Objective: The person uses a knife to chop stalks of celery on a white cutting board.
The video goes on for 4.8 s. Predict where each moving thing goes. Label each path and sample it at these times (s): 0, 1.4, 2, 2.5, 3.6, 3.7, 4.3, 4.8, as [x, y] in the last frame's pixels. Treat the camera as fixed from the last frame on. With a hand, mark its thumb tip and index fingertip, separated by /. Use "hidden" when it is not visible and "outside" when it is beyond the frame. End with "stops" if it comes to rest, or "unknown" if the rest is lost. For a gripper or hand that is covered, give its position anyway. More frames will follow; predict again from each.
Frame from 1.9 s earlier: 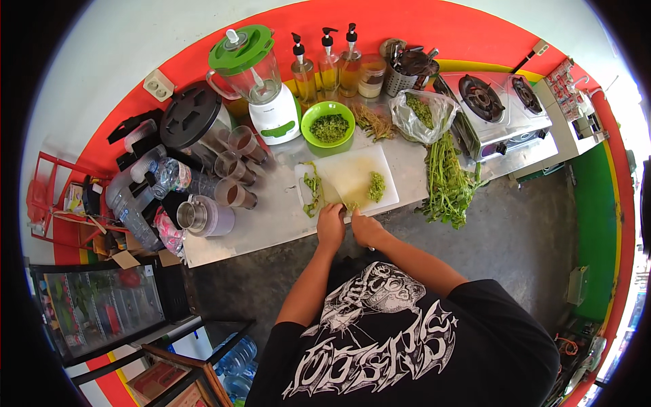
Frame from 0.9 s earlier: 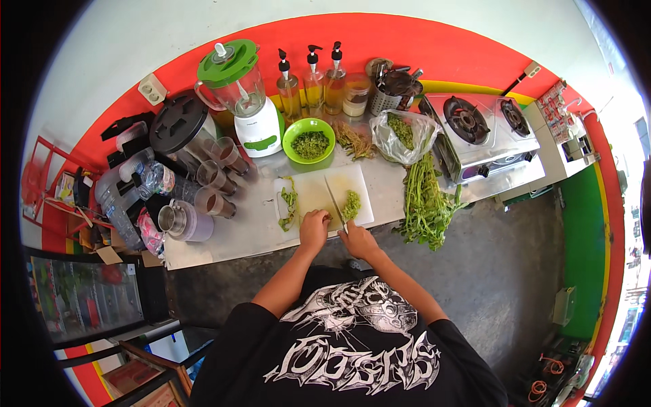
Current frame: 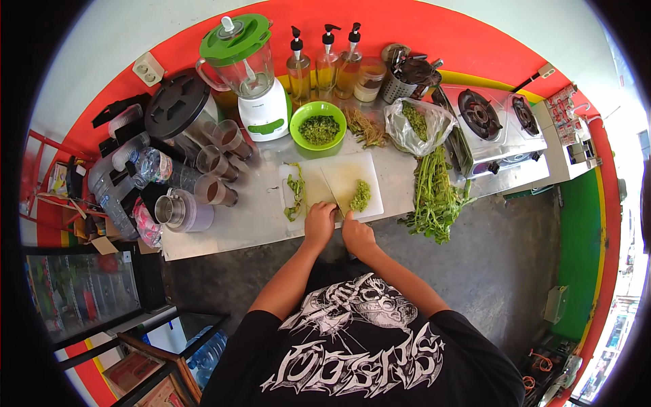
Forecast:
kitchen knife: [334, 196] [332, 198] [331, 196] [330, 202] [322, 198] stops

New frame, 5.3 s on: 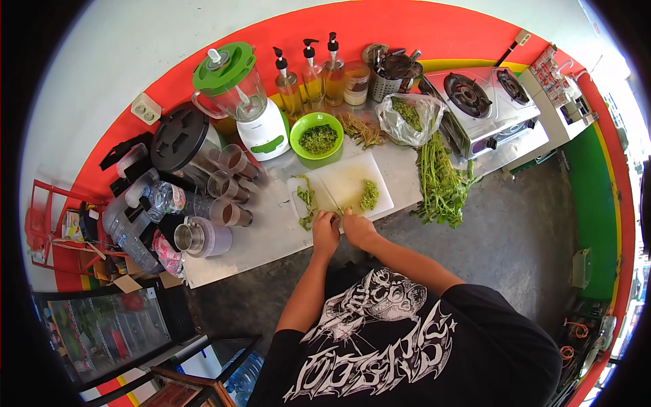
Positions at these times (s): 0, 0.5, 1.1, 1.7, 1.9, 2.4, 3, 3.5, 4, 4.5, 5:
kitchen knife: [335, 203] [332, 205] [327, 199] [352, 190] [354, 187] [357, 199] [357, 192] [356, 198] [355, 199] [357, 196] [348, 207]
leafy celery stalk: [306, 197] [306, 197] [306, 197] [306, 197] [306, 197] [306, 197] [307, 198] [303, 200] [293, 211] [322, 196] [337, 206]
left hand: [336, 220]/[336, 219] [336, 220]/[335, 218] [333, 219]/[331, 219] [332, 218]/[329, 217] [324, 215]/[322, 214] [309, 227]/[304, 220] [307, 214]/[303, 211] [295, 210]/[291, 210] [266, 209]/[262, 205] [310, 196]/[307, 194] [327, 220]/[324, 215]
right hand: [349, 228]/[351, 218] [352, 238]/[354, 230] [348, 230]/[351, 223] [368, 219]/[370, 212] [369, 219]/[372, 210] [384, 224]/[384, 214] [380, 219]/[381, 208] [379, 229]/[381, 218] [377, 230]/[379, 219] [374, 228]/[378, 217] [367, 235]/[371, 226]

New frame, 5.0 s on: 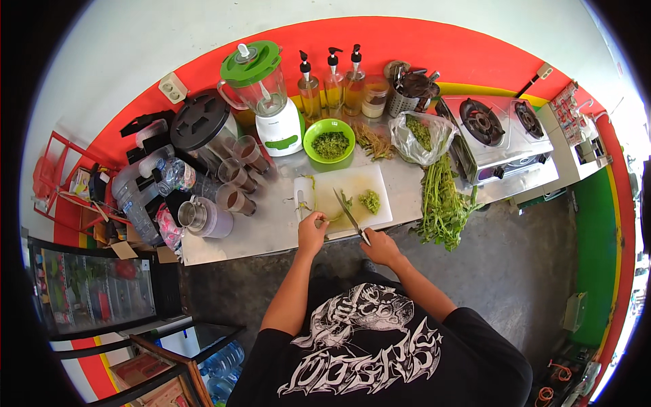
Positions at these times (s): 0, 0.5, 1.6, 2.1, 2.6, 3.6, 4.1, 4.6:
leafy celery stalk: [338, 211] [342, 211] [348, 212] stops
left hand: [327, 223]/[324, 218] [308, 226]/[312, 216] [345, 219]/[345, 213] [345, 221]/[349, 213] [348, 216]/[347, 211] stops

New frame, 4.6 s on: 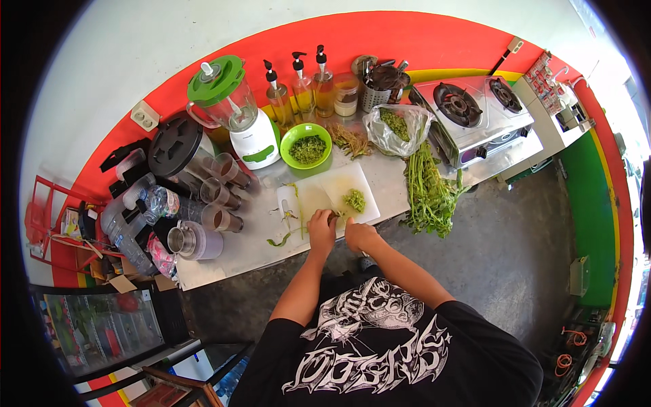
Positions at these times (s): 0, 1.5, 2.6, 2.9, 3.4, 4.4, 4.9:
kitchen knife: [334, 208] [332, 214] [327, 217] [327, 217] [324, 207] stops
leafy celery stalk: [335, 215] [333, 218] [325, 225] [326, 225] [326, 225] [321, 227] [320, 228]
left hand: [336, 218]/[334, 214] [330, 224]/[329, 220] [329, 224]/[327, 221] [329, 224]/[328, 221] [329, 226]/[328, 222] [325, 229]/[321, 222] [324, 229]/[321, 224]

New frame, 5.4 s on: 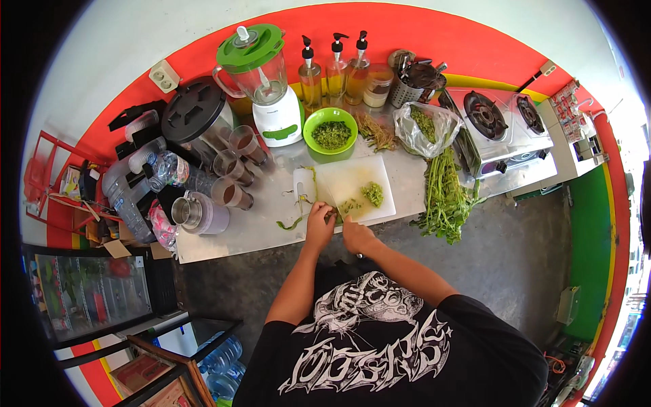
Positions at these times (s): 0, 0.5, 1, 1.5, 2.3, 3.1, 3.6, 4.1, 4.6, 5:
kitchen knife: [335, 205] [354, 197] [347, 195] [343, 198] [353, 199] [358, 203] [356, 196] [351, 199] stops
leafy celery stalk: [331, 215] [334, 214] [335, 217] [341, 213] [344, 202] [352, 212] stops
left hand: [335, 216]/[333, 212] [333, 212]/[331, 210] [334, 221]/[336, 213] [342, 214]/[342, 209] [347, 202]/[347, 198] [353, 216]/[352, 211] stops
right hand: [348, 236]/[352, 225] [360, 226]/[364, 219] [356, 232]/[362, 223] [355, 233]/[360, 225] [365, 235]/[370, 225] [368, 234]/[373, 225] [368, 229]/[372, 220] [363, 235]/[367, 224] [362, 239]/[368, 226] [363, 242]/[371, 228]

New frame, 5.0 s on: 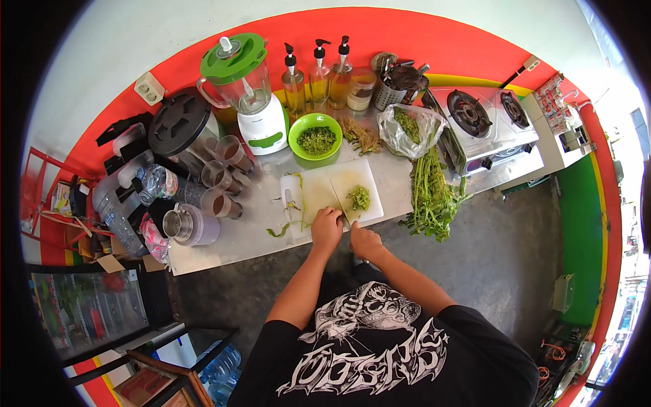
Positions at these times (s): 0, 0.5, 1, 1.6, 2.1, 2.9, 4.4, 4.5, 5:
kitchen knife: [340, 203] [342, 202] [336, 203] [333, 201] [333, 206] [331, 208] [325, 206] stops
leafy celery stalk: [341, 218] [341, 218] [338, 218] [337, 218] [337, 218] [336, 219] [328, 219] stops
left hand: [340, 218]/[339, 214] [342, 220]/[340, 216] [337, 219]/[337, 217] [336, 219]/[336, 217] [334, 221]/[334, 218] [334, 221]/[334, 219] [330, 222]/[326, 218] stops
right hand: [353, 244]/[360, 231] [353, 245]/[361, 232] [348, 241]/[353, 230] [347, 236]/[351, 225] [348, 241]/[350, 229] [346, 243]/[350, 230] [342, 240]/[347, 228] stops

